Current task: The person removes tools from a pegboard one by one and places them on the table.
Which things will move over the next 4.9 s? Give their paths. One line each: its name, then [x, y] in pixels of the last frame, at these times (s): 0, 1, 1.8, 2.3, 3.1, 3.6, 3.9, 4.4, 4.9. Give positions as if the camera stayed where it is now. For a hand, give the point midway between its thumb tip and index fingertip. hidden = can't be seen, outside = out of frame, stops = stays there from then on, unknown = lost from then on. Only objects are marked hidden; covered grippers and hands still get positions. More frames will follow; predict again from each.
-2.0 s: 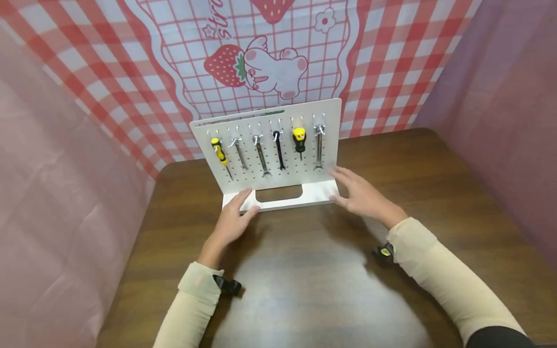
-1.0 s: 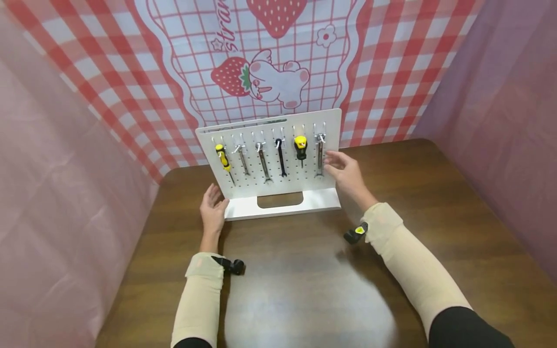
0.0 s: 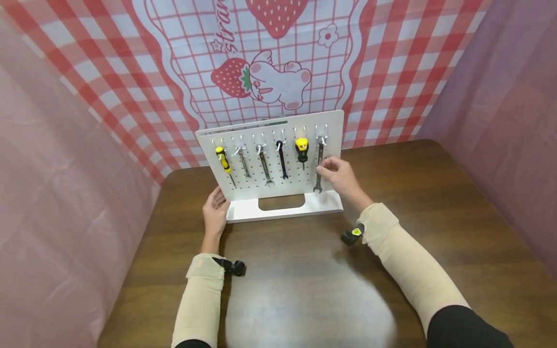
large silver combination wrench: [319, 165] [325, 169] [327, 173] [338, 173] [357, 178] [355, 185] [353, 187] stops
right hand: [324, 169] [328, 172] [330, 175] [341, 173] [361, 177] [358, 184] [356, 186] stops

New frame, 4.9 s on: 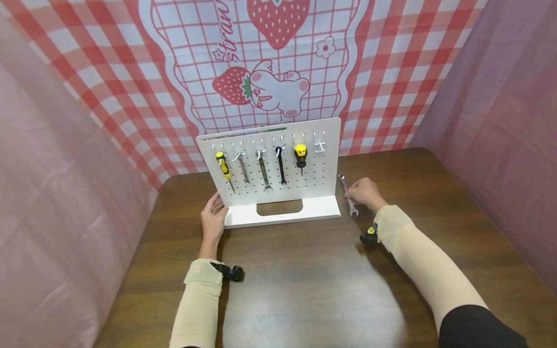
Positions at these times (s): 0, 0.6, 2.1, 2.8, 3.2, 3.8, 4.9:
right hand: [351, 195] [352, 196] [316, 169] [306, 163] [305, 163] [305, 165] [307, 167]

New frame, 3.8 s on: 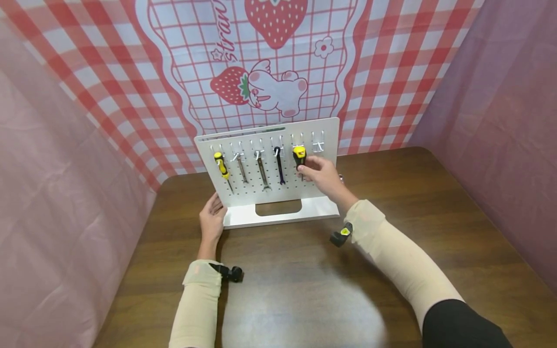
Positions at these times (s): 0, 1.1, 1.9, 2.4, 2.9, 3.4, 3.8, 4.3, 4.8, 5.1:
stubby yellow and black screwdriver: [300, 159] [302, 162] [303, 164] [307, 165] [316, 166] [333, 167] [343, 167] [352, 167] [358, 172] [360, 177]
right hand: [304, 165] [306, 167] [308, 169] [310, 171] [320, 172] [336, 172] [347, 172] [356, 172] [363, 176] [364, 181]

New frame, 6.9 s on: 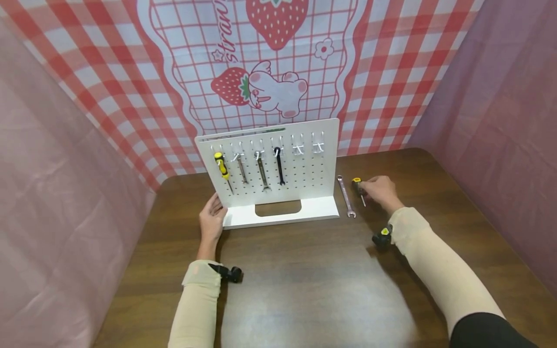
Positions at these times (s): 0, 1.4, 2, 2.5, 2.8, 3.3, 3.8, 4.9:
purple combination wrench: [279, 166] [279, 166] [279, 166] [279, 166] [278, 167] [278, 171] [277, 174] [283, 178]
right hand: [366, 185] [330, 165] [304, 165] [287, 167] [283, 167] [282, 170] [281, 173] [283, 175]

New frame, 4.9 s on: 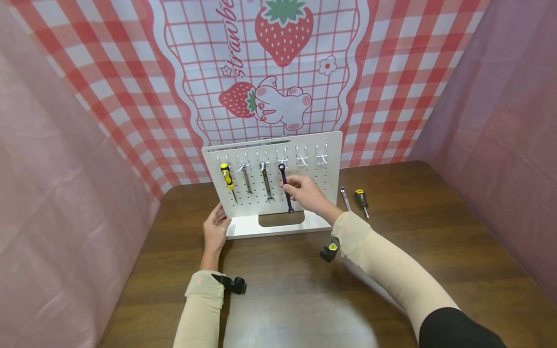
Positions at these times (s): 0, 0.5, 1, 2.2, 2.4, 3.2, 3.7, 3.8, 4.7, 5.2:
purple combination wrench: [286, 189] [286, 191] [285, 192] [333, 193] [347, 191] [374, 194] [377, 199] stops
right hand: [287, 186] [286, 189] [286, 191] [335, 189] [350, 187] [376, 189] [379, 194] stops

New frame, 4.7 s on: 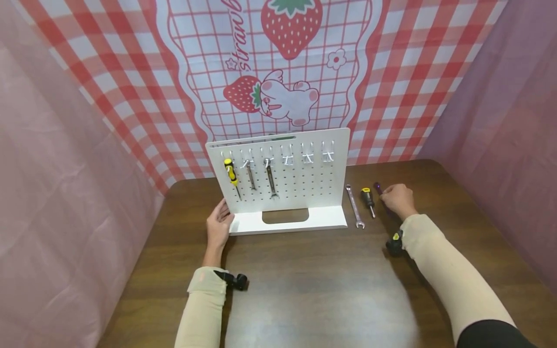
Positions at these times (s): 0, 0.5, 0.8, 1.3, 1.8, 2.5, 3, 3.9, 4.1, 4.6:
medium silver combination wrench: [271, 179] [271, 179] [271, 179] [271, 179] [271, 179] [271, 179] [271, 179] [271, 188] [272, 190] [274, 195]
right hand: [387, 195] [387, 195] [387, 194] [371, 172] [323, 181] [290, 180] [275, 181] [275, 189] stops

